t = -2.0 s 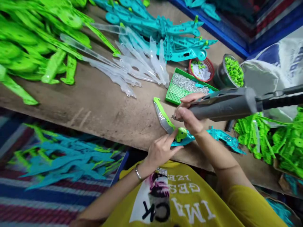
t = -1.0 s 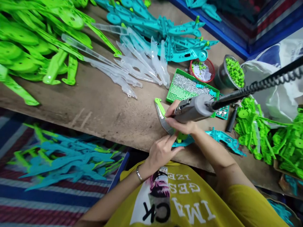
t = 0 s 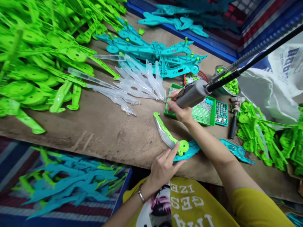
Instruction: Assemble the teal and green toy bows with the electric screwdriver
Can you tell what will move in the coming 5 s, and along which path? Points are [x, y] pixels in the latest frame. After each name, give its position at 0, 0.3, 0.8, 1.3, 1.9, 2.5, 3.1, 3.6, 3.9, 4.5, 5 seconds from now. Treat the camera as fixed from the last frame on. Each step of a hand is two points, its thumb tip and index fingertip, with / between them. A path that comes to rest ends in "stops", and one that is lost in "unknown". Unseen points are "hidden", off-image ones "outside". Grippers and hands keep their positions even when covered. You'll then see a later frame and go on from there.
grey electric screwdriver: [190, 96] [208, 92] [176, 93] [191, 89] [206, 100] [199, 102] [179, 89] [177, 89] [223, 109] [202, 104] [202, 104]
teal toy bow body with green limb: [208, 144] [206, 147] [199, 147] [200, 149] [196, 158] [196, 158] [202, 146] [206, 147] [216, 147] [193, 148] [193, 152]
left hand: [185, 160]/[179, 142] [185, 161]/[180, 143] [185, 161]/[180, 143] [188, 164]/[180, 144] [159, 128]/[159, 126] [159, 126]/[158, 127] [187, 156]/[185, 141] [184, 155]/[185, 142] [187, 153]/[187, 136] [158, 163]/[171, 144] [197, 155]/[201, 139]
right hand: [166, 101]/[169, 97] [167, 100]/[171, 92] [145, 102]/[151, 100] [155, 102]/[156, 94] [163, 117]/[168, 106] [153, 122]/[155, 112] [149, 98]/[152, 95] [150, 100]/[155, 95] [209, 121]/[209, 107] [251, 132]/[249, 127] [256, 139]/[257, 134]

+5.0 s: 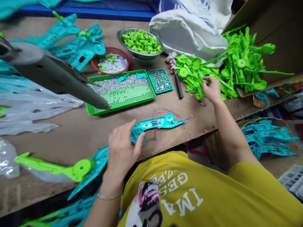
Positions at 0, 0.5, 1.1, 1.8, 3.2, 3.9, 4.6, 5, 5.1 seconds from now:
teal toy bow body with green limb: [133, 136] [134, 131] [134, 135] [134, 134] [132, 136] [118, 143] stops
small green bow limb with round hub: [201, 90] [191, 100] [194, 102] [196, 100] [180, 115] [170, 119] stops
thin red and blue wire: [163, 110] [174, 116] [183, 120] [186, 123] [148, 117] [134, 125] [136, 134] [163, 116] [164, 115]
left hand: [141, 134]/[135, 119] [166, 109]/[167, 110] [173, 113]/[175, 113] [179, 121]/[179, 121] [145, 140]/[146, 138] [119, 143]/[123, 141] [142, 137]/[141, 119] [152, 143]/[149, 135] [154, 142]/[151, 134]
right hand: [203, 85]/[201, 81] [193, 106]/[193, 103] [194, 109]/[195, 106] [195, 106]/[195, 101] [185, 109]/[178, 111] [174, 116]/[167, 117] [170, 120]/[167, 116] [186, 113]/[185, 114] [185, 113]/[184, 115]

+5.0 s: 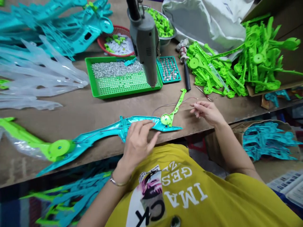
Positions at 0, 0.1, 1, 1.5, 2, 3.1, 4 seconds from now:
teal toy bow body with green limb: [123, 128] [123, 128] [122, 129] [105, 132] stops
small green bow limb with round hub: [176, 110] [176, 110] [176, 109] [162, 121] [162, 122] stops
thin red and blue wire: [170, 105] [171, 104] [157, 100] [141, 104] [138, 108] [138, 106] [139, 106]
left hand: [156, 131]/[154, 123] [158, 131]/[156, 122] [166, 133]/[173, 126] [160, 143]/[165, 132] [171, 135]/[165, 128] [172, 135]/[167, 122] [172, 136]/[165, 120]
right hand: [193, 105]/[191, 106] [193, 105]/[190, 108] [181, 108]/[181, 104] [165, 116]/[166, 111] [166, 117]/[163, 120] [165, 115]/[162, 119] [164, 116]/[163, 115]

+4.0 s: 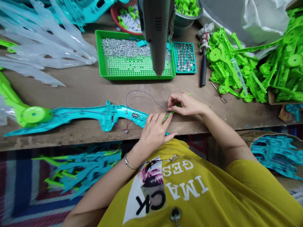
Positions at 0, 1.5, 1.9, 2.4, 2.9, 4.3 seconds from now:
small green bow limb with round hub: [167, 117] [177, 108] stops
thin red and blue wire: [147, 94] [147, 96] [149, 99] [148, 100] stops
left hand: [175, 132]/[171, 114] [171, 123]/[174, 120] [171, 123]/[175, 118] [171, 122]/[176, 113] [175, 122]/[176, 109] [173, 120]/[176, 110]
right hand: [171, 110]/[171, 109] [181, 110]/[180, 111] [182, 108]/[182, 109] [183, 115]/[182, 112] [185, 106]/[183, 107] [188, 105]/[185, 105]

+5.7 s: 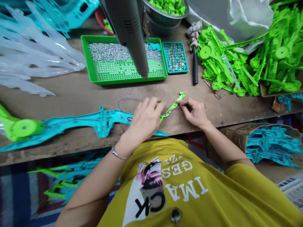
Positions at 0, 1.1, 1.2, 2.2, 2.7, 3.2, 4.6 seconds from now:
small green bow limb with round hub: [170, 110] [167, 115] [165, 116] [164, 116] [166, 112] [164, 114] [165, 110]
thin red and blue wire: [130, 98] [132, 104] [131, 105] [133, 112] [131, 114] [128, 117] [133, 120]
left hand: [159, 113]/[166, 105] [161, 121]/[162, 123] [161, 123]/[162, 125] [154, 119]/[153, 122] [154, 124]/[153, 124] [146, 127]/[148, 128] [131, 120]/[133, 122]
right hand: [182, 107]/[179, 108] [169, 113]/[165, 112] [167, 112]/[164, 112] [165, 113]/[164, 114] [166, 115]/[158, 122] [163, 116]/[156, 121] [148, 127]/[141, 124]

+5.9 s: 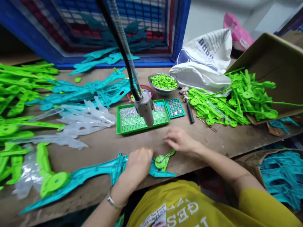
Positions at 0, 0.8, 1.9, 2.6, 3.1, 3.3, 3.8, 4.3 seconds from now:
teal toy bow body with green limb: [118, 168] [123, 166] [123, 166] [120, 168] [122, 166] [122, 167] [125, 161] [128, 159]
small green bow limb with round hub: [169, 156] [169, 156] [169, 156] [173, 151] [173, 150] [174, 149] [175, 149] [177, 148]
small translucent plastic blade: hidden [218, 99] [179, 153] [177, 152] [177, 152] [178, 150] stops
left hand: [145, 155]/[149, 157] [142, 155]/[146, 149] [155, 172]/[153, 154] [160, 167]/[167, 151] [168, 167]/[172, 158] stops
right hand: [167, 141]/[163, 141] [220, 105]/[219, 101] [181, 151]/[184, 147] [179, 149]/[182, 146] [177, 141]/[184, 143] [179, 133]/[185, 137] [222, 113]/[219, 109] [236, 117]/[235, 117]

